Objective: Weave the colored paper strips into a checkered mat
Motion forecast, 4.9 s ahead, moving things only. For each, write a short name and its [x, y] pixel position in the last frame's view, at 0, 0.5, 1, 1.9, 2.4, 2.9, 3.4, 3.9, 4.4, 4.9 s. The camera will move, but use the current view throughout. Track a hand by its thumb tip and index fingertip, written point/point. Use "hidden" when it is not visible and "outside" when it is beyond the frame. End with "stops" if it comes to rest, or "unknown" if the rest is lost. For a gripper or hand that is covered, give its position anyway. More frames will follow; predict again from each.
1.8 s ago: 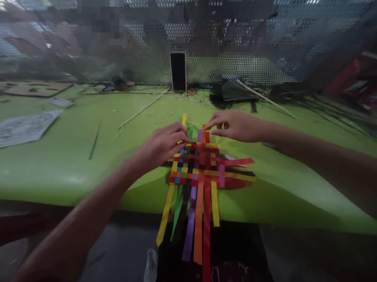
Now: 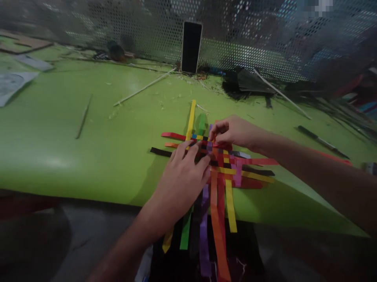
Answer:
left hand: [208, 164]/[209, 157] [208, 166]/[210, 155] [208, 165]/[209, 157] [206, 165]/[211, 156] [204, 165]/[209, 159] [204, 165]/[211, 156] [197, 140]/[198, 143] [199, 143]/[199, 142] [191, 138]/[188, 142] [194, 138]/[194, 141]
right hand: [212, 143]/[210, 142] [210, 141]/[210, 140] [214, 142]/[215, 141] [214, 142]/[208, 143] [216, 143]/[213, 143] [216, 143]/[208, 144] [213, 136]/[209, 135] [214, 139]/[214, 142] [210, 139]/[210, 142] [221, 141]/[214, 143]

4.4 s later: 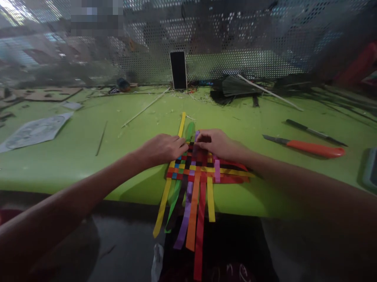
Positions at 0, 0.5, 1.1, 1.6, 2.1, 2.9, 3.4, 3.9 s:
left hand: [179, 144]/[179, 149] [181, 145]/[184, 146] [185, 147]/[186, 148] [186, 146]/[185, 147] [186, 146]/[189, 148] [185, 147]/[191, 151] [185, 146]/[191, 151] [184, 145]/[188, 148]
right hand: [196, 144]/[197, 146] [205, 144]/[199, 146] [205, 144]/[196, 148] [205, 145]/[198, 147] [204, 143]/[198, 146] [204, 144]/[199, 151] stops

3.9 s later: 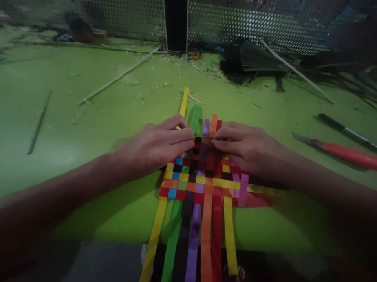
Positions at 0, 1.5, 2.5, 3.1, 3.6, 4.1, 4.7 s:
woven mat of colored paper strips: [201, 171] [197, 169] [193, 169] [192, 168] [190, 165] [190, 164] [198, 158]
left hand: [189, 145]/[193, 148] [178, 148]/[186, 147] [180, 148]/[182, 147] [174, 147]/[177, 146] [171, 145]/[175, 144] [169, 141]/[172, 141] [112, 175]/[111, 187]
right hand: [220, 146]/[205, 152] [237, 161]/[224, 157] [240, 160]/[221, 153] [236, 159]/[217, 150] [234, 156]/[215, 152] [226, 142]/[210, 146] [180, 129]/[185, 133]

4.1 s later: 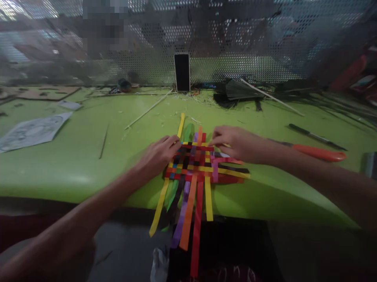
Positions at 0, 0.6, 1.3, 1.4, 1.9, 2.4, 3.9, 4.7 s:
woven mat of colored paper strips: [192, 162] [197, 157] [205, 168] [209, 169] [208, 169] [204, 169] [201, 171] [200, 171]
left hand: [178, 147]/[180, 148] [156, 155]/[157, 158] [175, 177]/[177, 167] [186, 172]/[186, 166] [193, 162]/[192, 168] [190, 162]/[190, 168] [190, 163]/[188, 163] [184, 163]/[177, 170]
right hand: [214, 146]/[205, 149] [185, 139]/[188, 142] [183, 149]/[191, 151] [184, 150]/[191, 151] [189, 150]/[195, 150] [189, 155]/[195, 152] [190, 151]/[196, 155] [190, 152]/[185, 151]

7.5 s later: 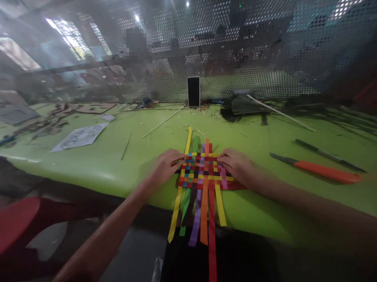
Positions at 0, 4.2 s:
right hand: [221, 162]/[214, 165] [249, 217]/[239, 208]

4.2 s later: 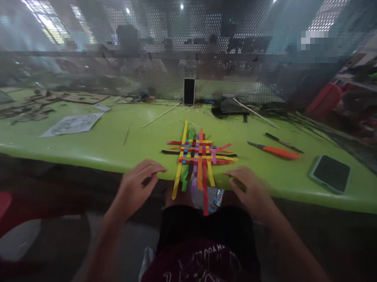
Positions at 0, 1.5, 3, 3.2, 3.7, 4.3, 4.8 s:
woven mat of colored paper strips: [196, 152] [195, 164] [203, 150] stops
right hand: [231, 178]/[225, 175] [221, 172]/[216, 171] [216, 145]/[215, 145] [217, 145]/[214, 142] [221, 144]/[214, 142] [219, 140]/[214, 140] [217, 138]/[218, 142]

